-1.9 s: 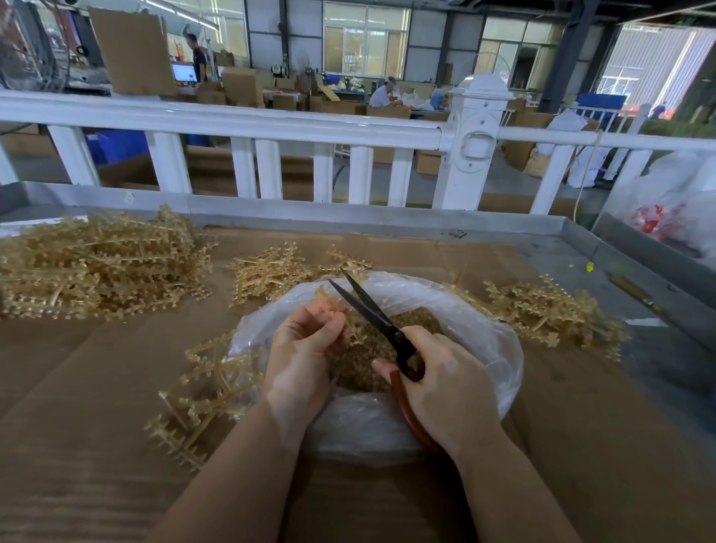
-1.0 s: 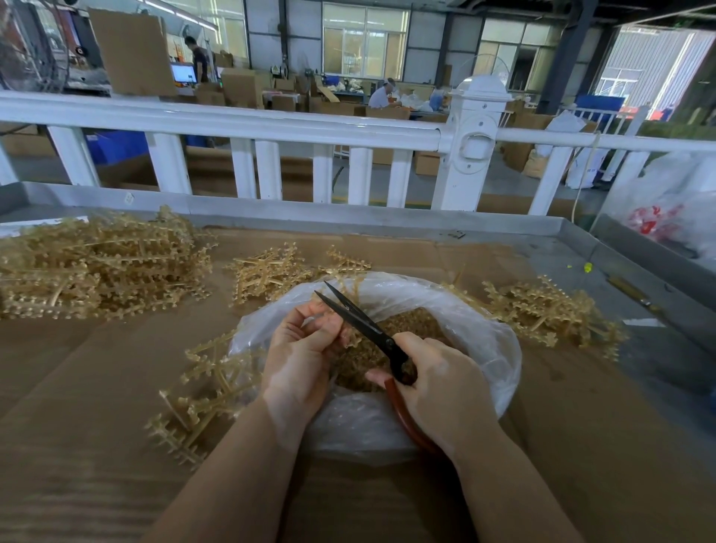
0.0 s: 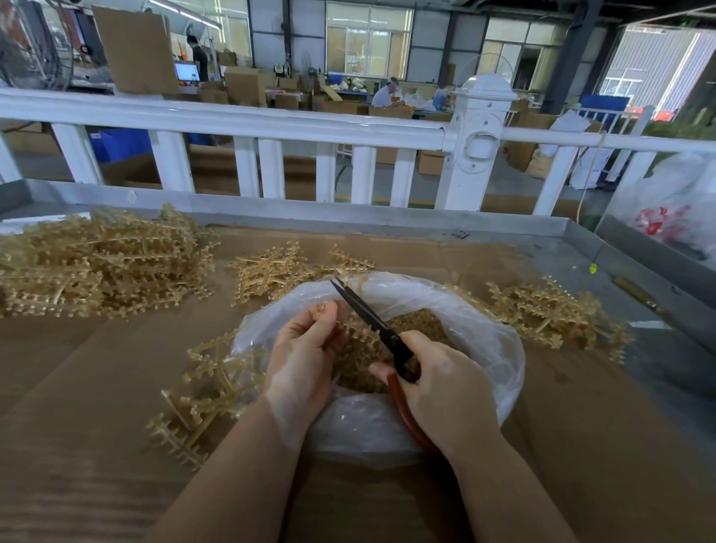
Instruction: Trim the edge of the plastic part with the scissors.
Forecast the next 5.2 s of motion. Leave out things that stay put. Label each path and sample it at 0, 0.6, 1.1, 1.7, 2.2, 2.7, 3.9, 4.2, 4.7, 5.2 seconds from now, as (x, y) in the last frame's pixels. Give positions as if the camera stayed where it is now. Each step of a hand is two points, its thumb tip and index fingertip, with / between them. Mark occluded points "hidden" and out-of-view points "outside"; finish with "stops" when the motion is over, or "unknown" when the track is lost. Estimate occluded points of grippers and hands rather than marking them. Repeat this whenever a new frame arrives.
black scissors with red handles: (397, 346) (400, 340) (384, 358) stops
translucent amber plastic sprue: (352, 324) (360, 320) (354, 323) (350, 334) (347, 337) (348, 335) (352, 336) stops
left hand: (338, 306)/(344, 310) (342, 311)/(343, 293) (325, 311)/(327, 301) (331, 313)/(336, 308) (328, 306)/(331, 306) (326, 307)/(329, 306) (339, 313)/(341, 309) (335, 314)/(344, 316) stops
right hand: (370, 361)/(390, 348) (372, 355)/(388, 332) (363, 377)/(376, 345) (364, 371)/(381, 349) (362, 373)/(379, 343) (364, 371)/(380, 344) (359, 363)/(378, 352) (357, 366)/(376, 350) (363, 364)/(378, 348) (369, 368)/(377, 345)

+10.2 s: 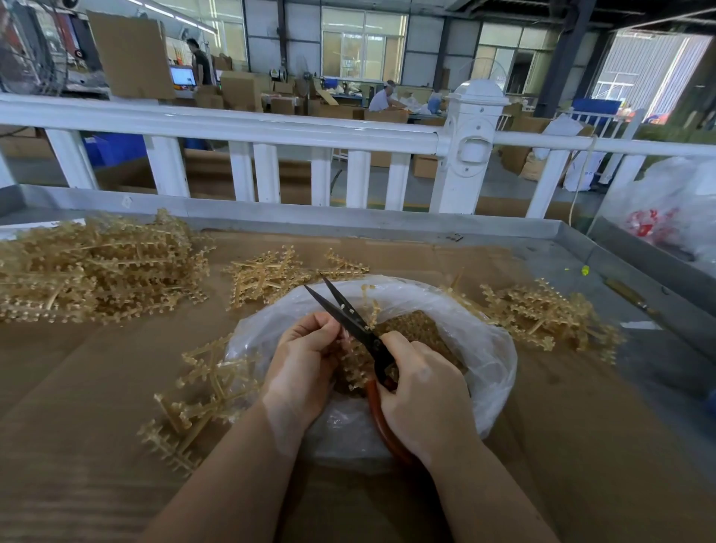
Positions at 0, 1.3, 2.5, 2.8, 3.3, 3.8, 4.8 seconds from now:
black scissors with red handles: (379, 353) (388, 344) (401, 333) (402, 332) (399, 334) (407, 332) (383, 353)
translucent amber plastic sprue: (354, 341) (359, 327) (378, 328) (367, 328) (350, 329) (350, 328) (304, 320)
left hand: (340, 323)/(343, 327) (358, 328)/(360, 322) (364, 330)/(362, 289) (370, 338)/(350, 296) (381, 345)/(367, 325) (388, 351)/(364, 326) (324, 315)/(309, 303)
right hand: (369, 377)/(374, 350) (378, 364)/(383, 340) (381, 338)/(378, 313) (383, 339)/(378, 314) (382, 339)/(380, 317) (387, 338)/(386, 319) (359, 367)/(375, 346)

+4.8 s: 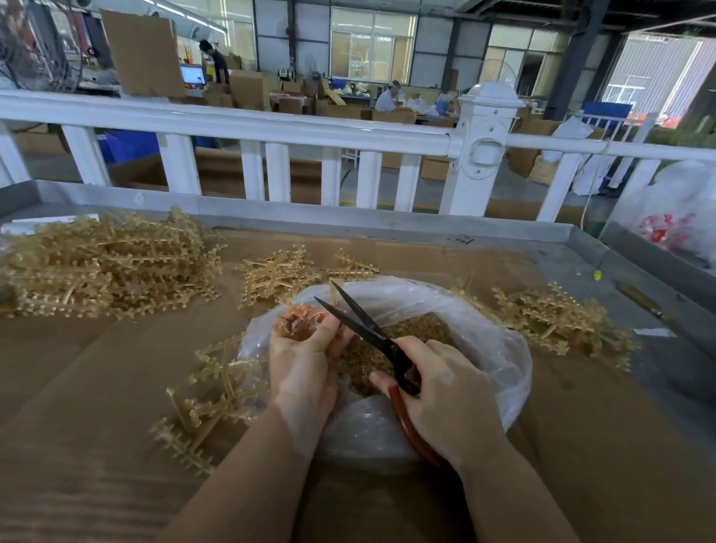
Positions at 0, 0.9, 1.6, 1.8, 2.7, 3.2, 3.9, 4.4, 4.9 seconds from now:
black scissors with red handles: (396, 355) (410, 342) (400, 356) stops
left hand: (337, 316)/(322, 303) (354, 318)/(324, 301) (345, 322)/(311, 298) (338, 324)/(310, 299) (346, 324)/(321, 300) (351, 326)/(335, 305) (346, 313)/(328, 302) (356, 322)/(351, 307) (350, 317)/(348, 309)
right hand: (373, 369)/(387, 348) (385, 354)/(398, 337) (375, 370)/(391, 349) (374, 372)/(388, 349) (373, 371)/(392, 365) (372, 370)/(392, 364) (371, 369)/(392, 361) (371, 364)/(390, 356) (368, 367)/(390, 362)

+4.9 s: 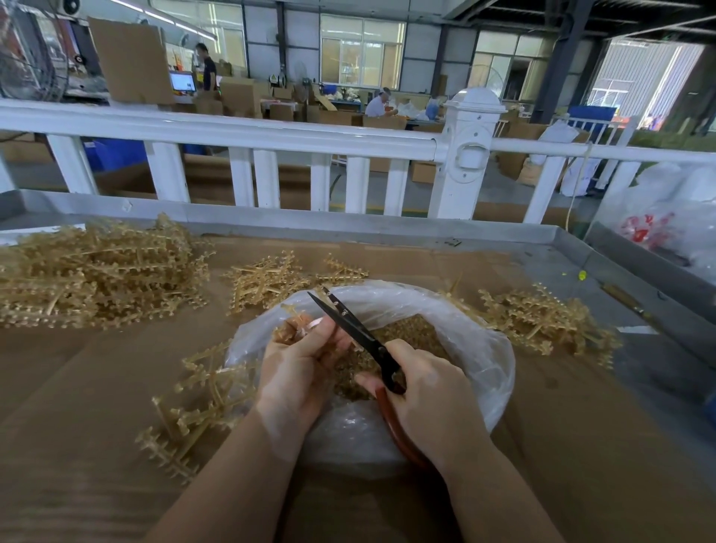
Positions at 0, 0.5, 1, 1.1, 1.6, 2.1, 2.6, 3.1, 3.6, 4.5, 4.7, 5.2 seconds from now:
black scissors with red handles: (385, 360) (384, 357) (384, 356) (384, 356) (386, 357) (386, 356) (388, 354) (390, 350) (404, 340) (387, 353) stops
left hand: (336, 321)/(335, 314) (344, 330)/(340, 319) (346, 332)/(344, 311) (345, 330)/(344, 314) (350, 329)/(347, 317) (350, 328)/(347, 314) (343, 325)/(341, 315) (335, 325)/(341, 315) (334, 318)/(326, 312) (322, 315)/(310, 309) (322, 314)/(314, 304) (320, 316)/(313, 311)
right hand: (355, 371)/(376, 366) (357, 364)/(375, 358) (356, 366)/(377, 360) (356, 366)/(379, 360) (360, 366)/(379, 360) (359, 368)/(376, 355) (358, 365)/(378, 355) (366, 360)/(383, 352) (374, 347)/(392, 342) (362, 366)/(374, 351) (359, 373)/(373, 352) (359, 372)/(374, 348)

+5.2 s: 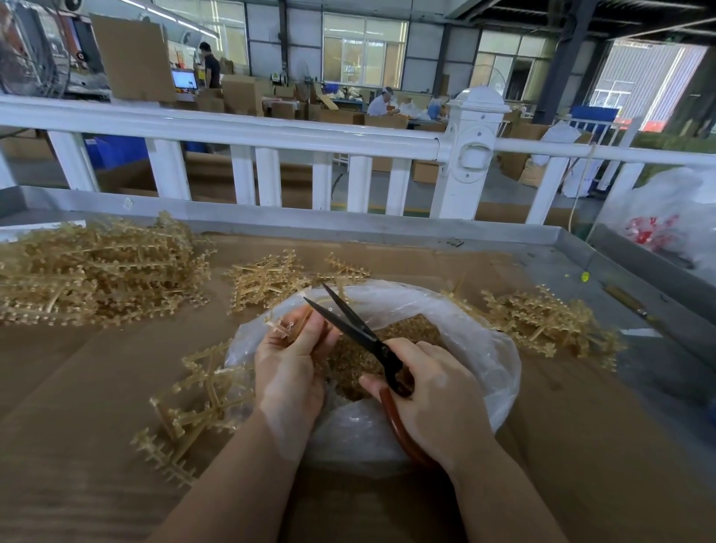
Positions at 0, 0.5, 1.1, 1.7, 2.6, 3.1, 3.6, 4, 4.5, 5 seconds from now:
translucent amber plastic sprue: (309, 313) (310, 313) (311, 315) (316, 314) (315, 315) (319, 313) (327, 319) (328, 321) stops
left hand: (322, 316)/(315, 311) (326, 321)/(321, 310) (327, 324)/(317, 310) (331, 322)/(324, 310) (333, 321)/(329, 308) (331, 318)/(332, 311) (341, 325)/(347, 322) (342, 330)/(349, 325) stops
right hand: (361, 373)/(376, 348) (363, 374)/(376, 352) (362, 377)/(374, 355) (362, 377)/(376, 359) (358, 379)/(382, 371) (361, 375)/(381, 363) (364, 370)/(383, 355) (362, 373)/(384, 361) (359, 373)/(380, 362) (360, 371)/(377, 362)

